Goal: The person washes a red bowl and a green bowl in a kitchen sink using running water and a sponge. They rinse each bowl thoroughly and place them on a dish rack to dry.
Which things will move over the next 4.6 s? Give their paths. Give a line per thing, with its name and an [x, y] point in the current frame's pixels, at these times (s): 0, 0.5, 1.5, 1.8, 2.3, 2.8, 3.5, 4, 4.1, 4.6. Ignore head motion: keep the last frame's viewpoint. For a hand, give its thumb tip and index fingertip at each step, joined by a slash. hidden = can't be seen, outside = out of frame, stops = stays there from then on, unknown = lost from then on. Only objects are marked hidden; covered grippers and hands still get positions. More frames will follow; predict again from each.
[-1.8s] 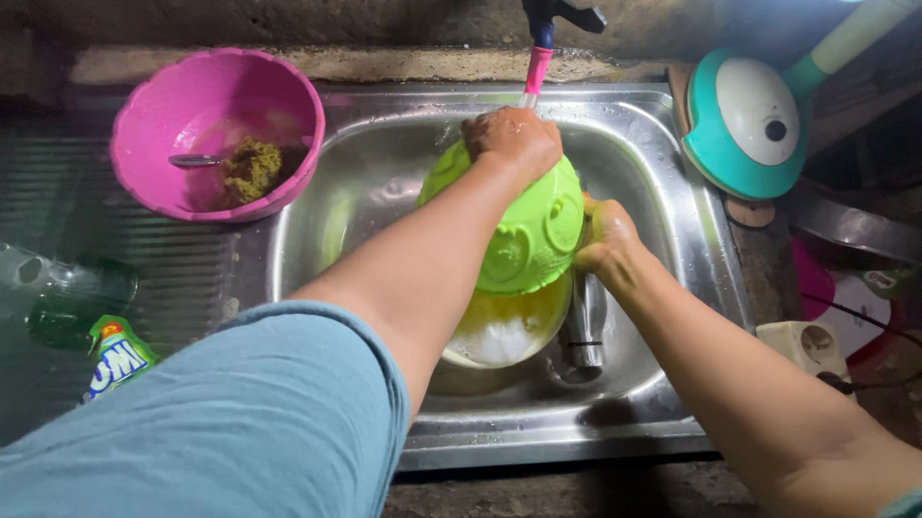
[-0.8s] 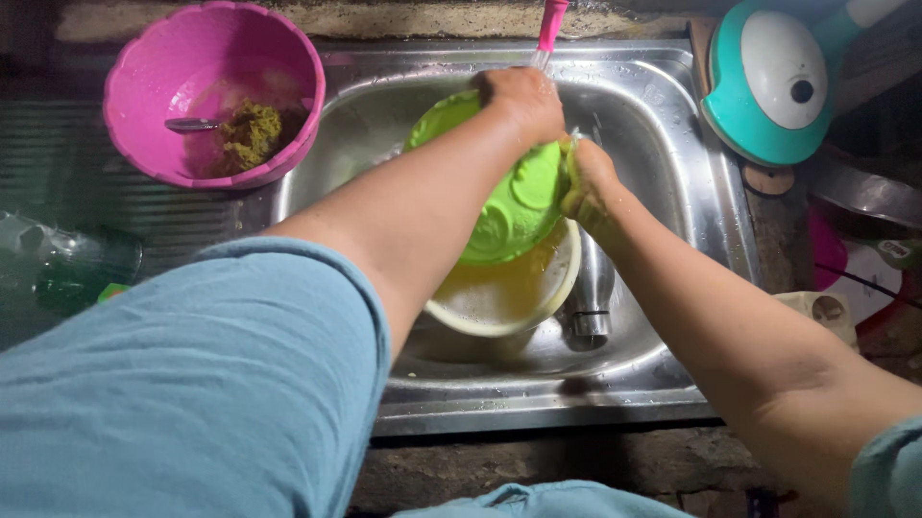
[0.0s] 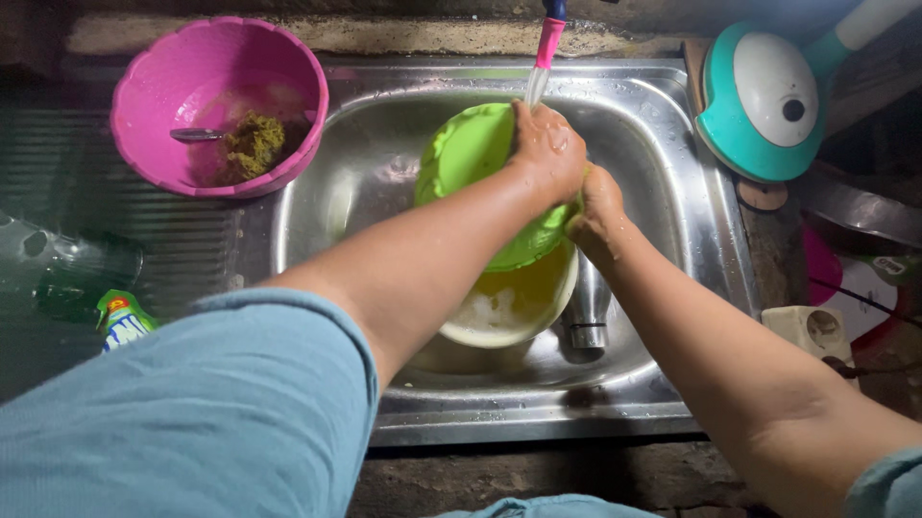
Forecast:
green plastic bowl: [493, 187] [549, 182] [447, 144] [447, 120] [513, 180] [561, 162] [512, 113] [531, 161] [512, 129] [528, 145]
left hand: [567, 165]/[557, 138] [566, 163]/[537, 112] [396, 73]/[359, 90] [429, 69]/[342, 31] [418, 108]/[427, 123] [477, 163]/[487, 161] [434, 149]/[429, 132] [436, 116]/[432, 128] [428, 95]/[419, 87] [435, 165]/[443, 149]
right hand: [568, 155]/[554, 153] [616, 184]/[595, 169] [533, 91]/[501, 110] [532, 99]/[485, 103] [574, 148]/[581, 138] [612, 178]/[621, 151] [612, 105]/[619, 81] [626, 165]/[616, 164] [597, 166]/[592, 157] [611, 0]/outside

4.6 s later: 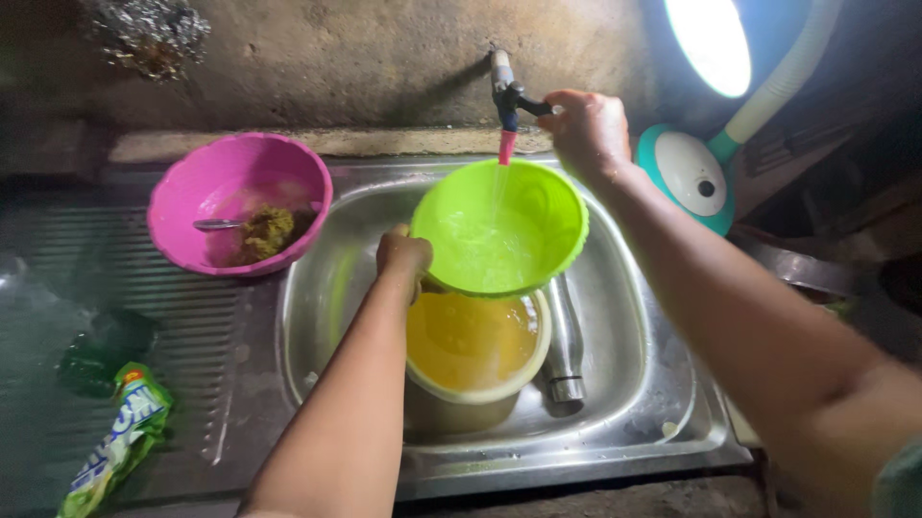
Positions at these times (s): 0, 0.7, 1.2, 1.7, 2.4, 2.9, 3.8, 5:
green plastic bowl: [498, 227] [490, 258] [467, 290] [458, 246] [418, 286] [372, 258] outside outside
black tap handle: [533, 105] [545, 128] [545, 128] [545, 128] [545, 128] [545, 128] [545, 128] hidden
left hand: [423, 247]/[429, 236] [413, 268]/[426, 257] [365, 244]/[383, 266] [343, 244]/[369, 253] [327, 255]/[358, 271] [262, 225]/[302, 236] outside unknown
right hand: [543, 122]/[553, 104] [505, 341]/[496, 312] [491, 242]/[493, 235] [543, 210]/[529, 207] [501, 240]/[486, 245] [454, 200]/[442, 209] outside unknown

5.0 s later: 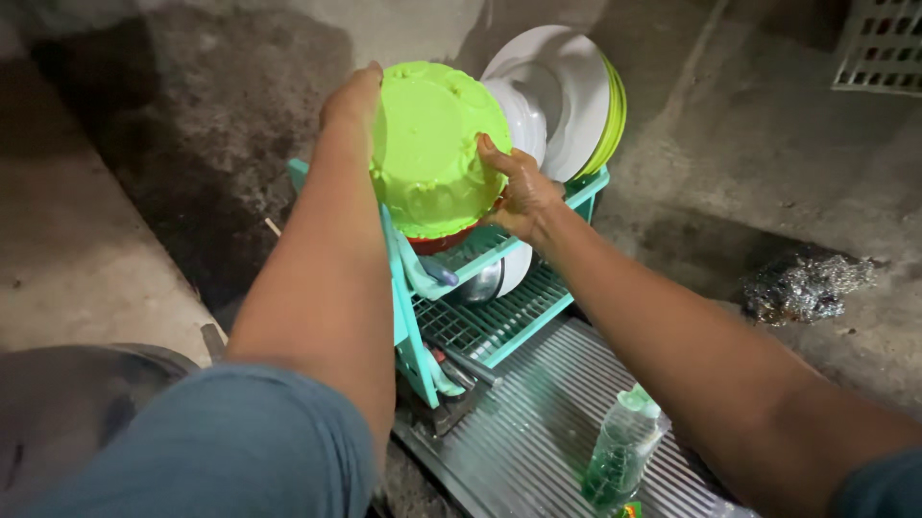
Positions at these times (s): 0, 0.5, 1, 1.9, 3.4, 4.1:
green plastic bowl: [435, 150] [429, 149] [432, 155] [447, 164] [430, 184] [437, 172]
left hand: [377, 62]/[382, 91] [378, 68]/[396, 81] [389, 78]/[408, 95] [401, 99]/[406, 106] [516, 210]/[458, 185] [484, 176]/[460, 149]
right hand: [483, 138]/[479, 144] [468, 149]/[489, 157] [503, 146]/[480, 145] [512, 177]/[503, 151] [511, 210]/[511, 205] [460, 217]/[480, 186]

